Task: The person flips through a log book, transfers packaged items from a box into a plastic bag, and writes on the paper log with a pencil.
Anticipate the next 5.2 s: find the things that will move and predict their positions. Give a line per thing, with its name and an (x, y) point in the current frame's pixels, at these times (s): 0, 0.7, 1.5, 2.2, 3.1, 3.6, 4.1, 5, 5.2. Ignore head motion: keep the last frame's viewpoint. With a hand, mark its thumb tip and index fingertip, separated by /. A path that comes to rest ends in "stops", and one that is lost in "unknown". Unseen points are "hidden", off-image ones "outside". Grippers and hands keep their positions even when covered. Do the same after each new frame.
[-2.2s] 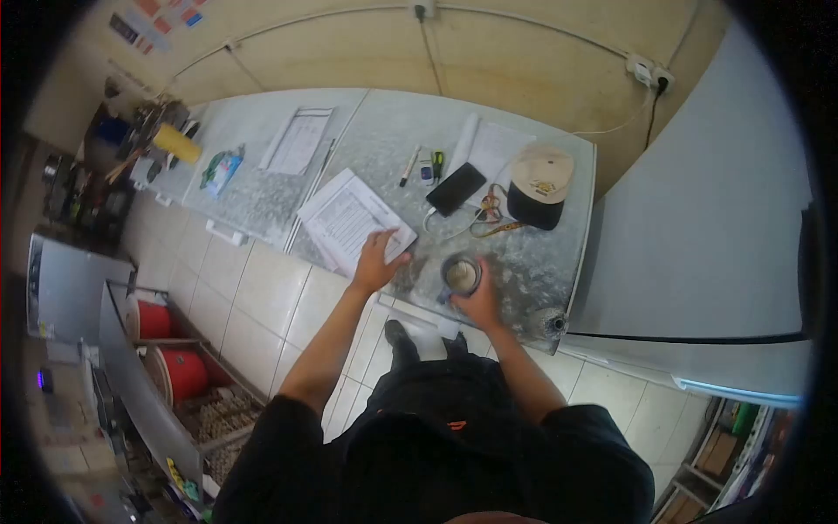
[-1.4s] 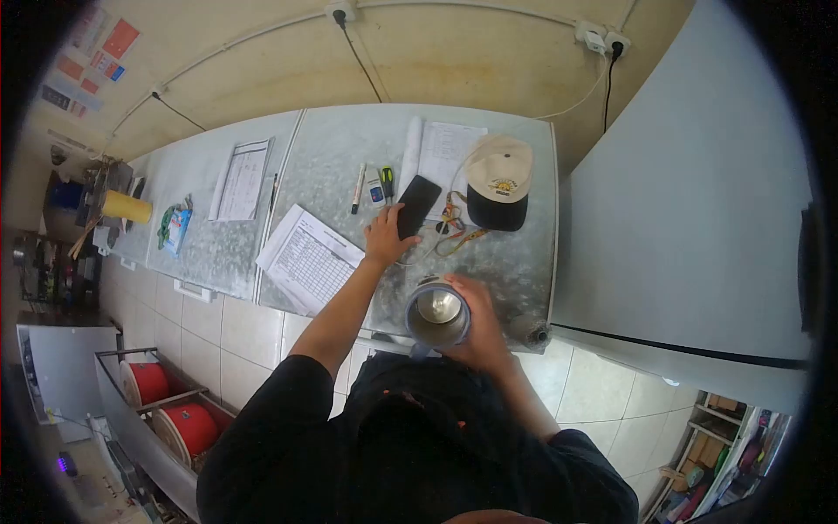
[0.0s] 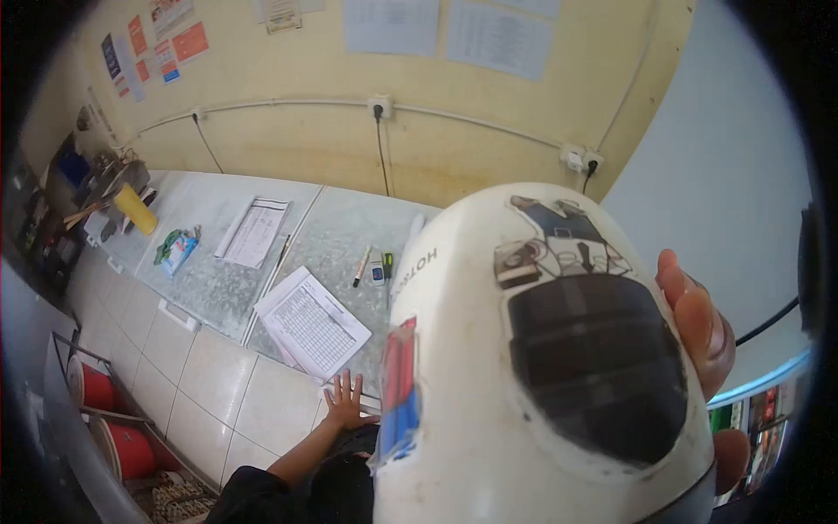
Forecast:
white and grey mug with stickers: (547, 360) (534, 348) (372, 321) (388, 348) stops
right hand: (659, 297)/(692, 298) (535, 328)/(606, 296) (360, 342)/(383, 301) (368, 426)/(368, 420) (253, 397)/(239, 375) (256, 377)/(239, 340) (239, 359)/(238, 338) (273, 258)/(278, 252) (274, 252)/(279, 248)

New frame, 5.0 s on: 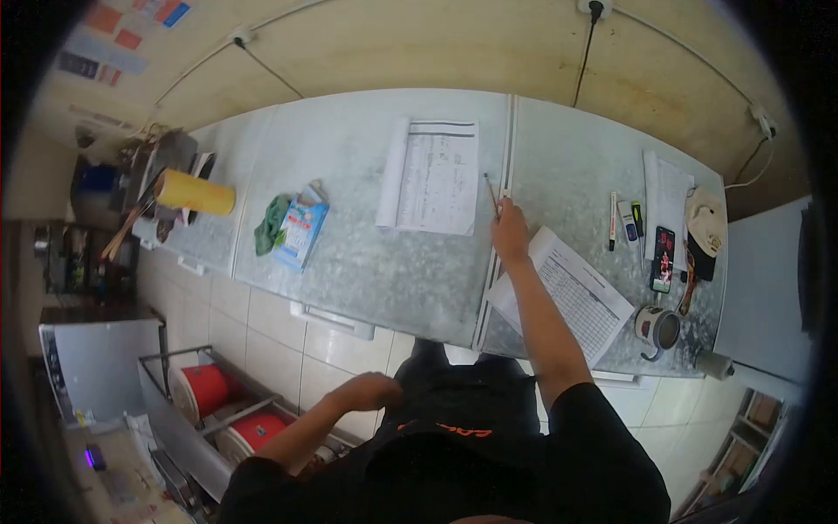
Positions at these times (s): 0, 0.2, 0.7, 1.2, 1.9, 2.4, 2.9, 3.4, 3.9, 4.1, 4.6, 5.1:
orange and black pencil: (492, 195) (502, 185) (507, 204) (508, 212) stops
left hand: (393, 402)/(396, 400) (411, 351)/(434, 339) (455, 337)/(478, 347) (452, 332)/(475, 341) stops
right hand: (494, 218)/(501, 208) (496, 209)/(502, 202) (492, 182)/(498, 177) (499, 196)/(495, 181) (496, 196)/(489, 180) (497, 196)/(488, 178) (496, 196)/(488, 179) (489, 190)/(488, 178) (488, 191)/(486, 177) (490, 191)/(487, 177) (492, 190)/(490, 176) (497, 192)/(489, 177)

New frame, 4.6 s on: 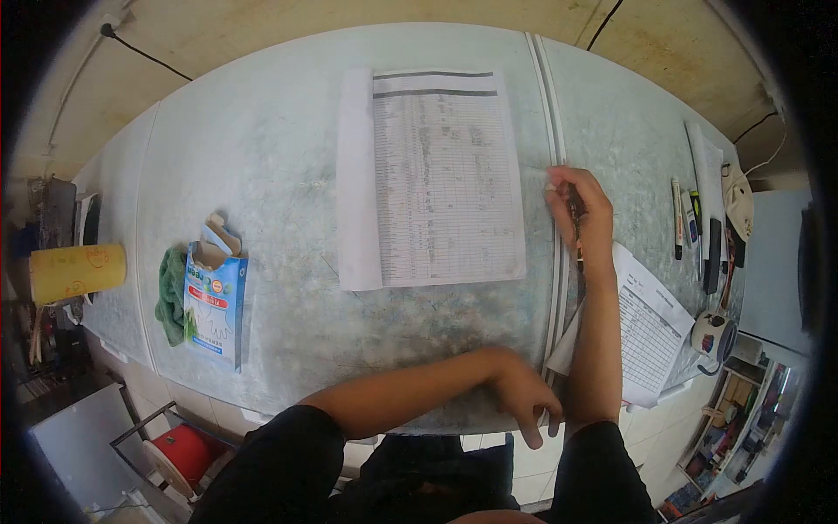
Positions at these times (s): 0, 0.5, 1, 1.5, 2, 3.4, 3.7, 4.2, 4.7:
orange and black pencil: (577, 228) (576, 229) (574, 230) (579, 233) (573, 247) (578, 230) (577, 230) (582, 237) (576, 235)
small white eraser: (550, 187) (550, 190) (544, 188) (539, 197) (531, 225) (557, 186) (555, 184) hidden hidden
right hand: (553, 194)/(553, 171) (562, 197)/(552, 172) (549, 193)/(548, 173) (551, 190)/(549, 176) (557, 217)/(536, 194) (551, 192)/(558, 168) (553, 190)/(560, 166) (568, 185)/(578, 175) (564, 183)/(567, 174)

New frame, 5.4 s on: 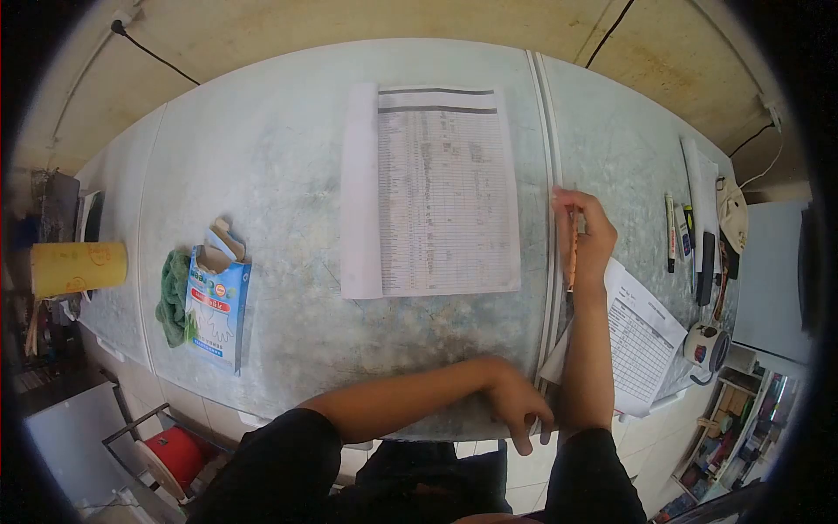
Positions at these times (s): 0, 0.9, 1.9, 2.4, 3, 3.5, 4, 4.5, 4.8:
orange and black pencil: (574, 249) (569, 237) (551, 237) (560, 241) (550, 265) (557, 270) (577, 261) (563, 262) (564, 261)
left hand: (521, 458)/(541, 438) (521, 459)/(540, 439) (520, 458)/(541, 440) (338, 184)/(310, 163) (362, 207)/(324, 175) (348, 222)/(344, 234) (523, 311)/(519, 261) (370, 216)/(357, 216) (349, 221)/(316, 192)
right hand: (563, 199)/(565, 193) (560, 199)/(564, 188) (559, 203)/(556, 193) (569, 207)/(574, 201) (542, 238)/(549, 222) (557, 236)/(563, 231) (543, 233)/(559, 228) (534, 226)/(555, 220) (537, 229)/(556, 224)

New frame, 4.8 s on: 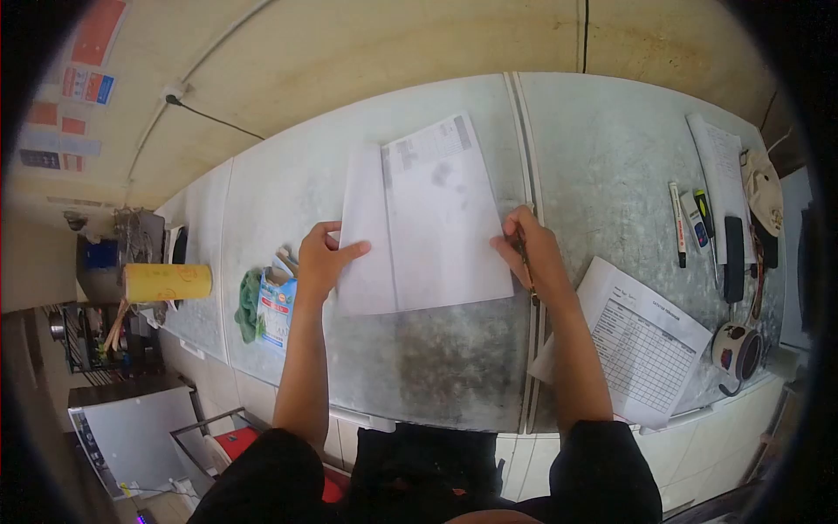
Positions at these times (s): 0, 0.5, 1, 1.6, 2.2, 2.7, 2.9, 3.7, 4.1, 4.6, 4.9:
orange and black pencil: (526, 265) (527, 263) (532, 263) (543, 260) (487, 304) (473, 303) (471, 306) (453, 294) (429, 316) (424, 320) (419, 318)
white paper log book: (426, 217) (428, 219) (433, 217) (444, 218) (434, 227) (418, 229) stops
left hand: (360, 246)/(339, 227) (368, 248)/(364, 253) (448, 236)/(446, 229) (405, 206)/(385, 177) (343, 214)/(360, 196) (314, 216)/(325, 193) (311, 220)/(323, 197) (312, 219)/(331, 198) stops
right hand: (497, 239)/(514, 233) (499, 243)/(515, 235) (502, 233)/(516, 230) (512, 223)/(528, 220) (430, 302)/(450, 294) (431, 283)/(431, 268) (430, 285)/(430, 275) (439, 305)/(431, 288) (438, 293)/(416, 284) (438, 292)/(416, 275) (444, 292)/(418, 276)

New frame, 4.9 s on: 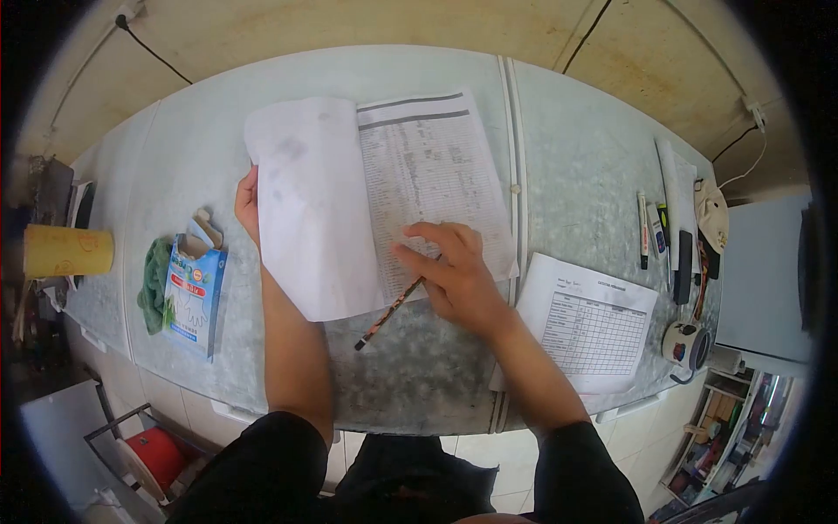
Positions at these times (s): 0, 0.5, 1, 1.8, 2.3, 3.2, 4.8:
orange and black pencil: (394, 307) (385, 310) (379, 299) (391, 331) (396, 335) (395, 332) hidden
right hand: (424, 276)/(398, 253) (427, 281)/(393, 262) (424, 282)/(391, 262) (427, 288)/(391, 273) stops

